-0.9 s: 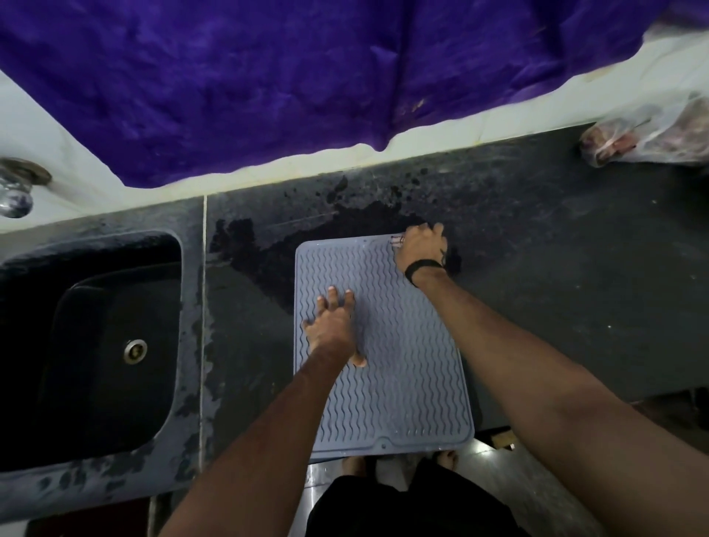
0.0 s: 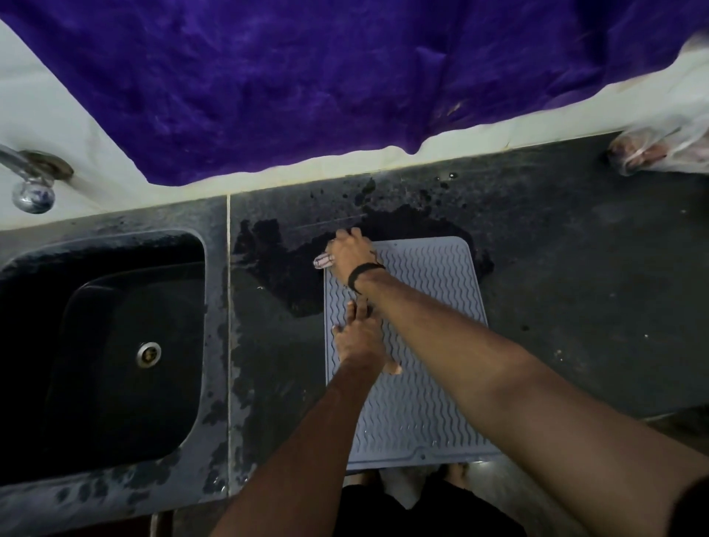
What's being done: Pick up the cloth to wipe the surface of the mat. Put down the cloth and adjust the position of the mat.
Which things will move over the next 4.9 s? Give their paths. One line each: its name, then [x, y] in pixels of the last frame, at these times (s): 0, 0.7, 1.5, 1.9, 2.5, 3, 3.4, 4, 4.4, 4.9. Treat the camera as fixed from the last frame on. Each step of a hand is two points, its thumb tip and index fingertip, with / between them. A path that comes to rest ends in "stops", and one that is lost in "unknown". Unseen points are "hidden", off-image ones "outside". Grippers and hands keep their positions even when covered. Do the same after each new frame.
pink checkered cloth: [326, 260] [433, 253] [389, 244] [363, 243] [384, 256] [452, 298] [432, 391] [431, 413] [459, 412] [352, 307]
left hand: [390, 367]/[366, 297] [393, 370]/[372, 294] [372, 354]/[345, 284] [370, 353]/[343, 284] [369, 353]/[341, 284] [370, 358]/[340, 298] [370, 358]/[339, 308] [360, 378]/[361, 344] [364, 384]/[359, 346] [292, 338]/[264, 296]
right hand: [339, 262]/[335, 250] [444, 251]/[444, 240] [401, 258]/[400, 237] [370, 255]/[377, 238] [386, 268]/[392, 241] [464, 303]/[455, 283] [440, 424]/[433, 390] [440, 451]/[434, 413] [485, 444]/[463, 413] [361, 306]/[362, 309]

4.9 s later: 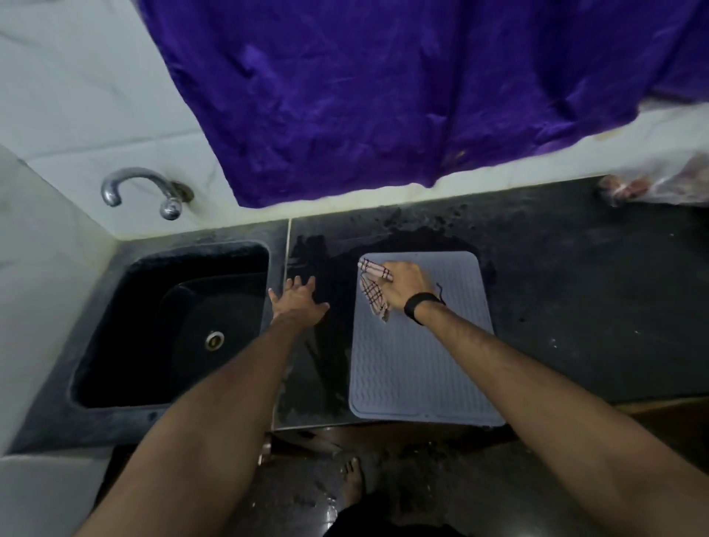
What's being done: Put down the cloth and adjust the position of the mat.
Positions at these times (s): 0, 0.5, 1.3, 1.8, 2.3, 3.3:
pink checkered cloth: [374, 285] [324, 213] [313, 239] stops
grey ribbed silicone mat: [422, 333] [422, 333] [420, 335] [418, 334] [385, 318] [343, 331]
left hand: [329, 303]/[311, 274] [294, 280]/[284, 257] [356, 292]/[353, 302] [369, 314]/[361, 317] [326, 297]/[330, 302] [282, 319]/[281, 325]
right hand: [379, 274]/[380, 280] [318, 219]/[329, 214] [465, 283]/[490, 283] [472, 300]/[480, 300] [431, 269]/[425, 275] [386, 288]/[392, 293]

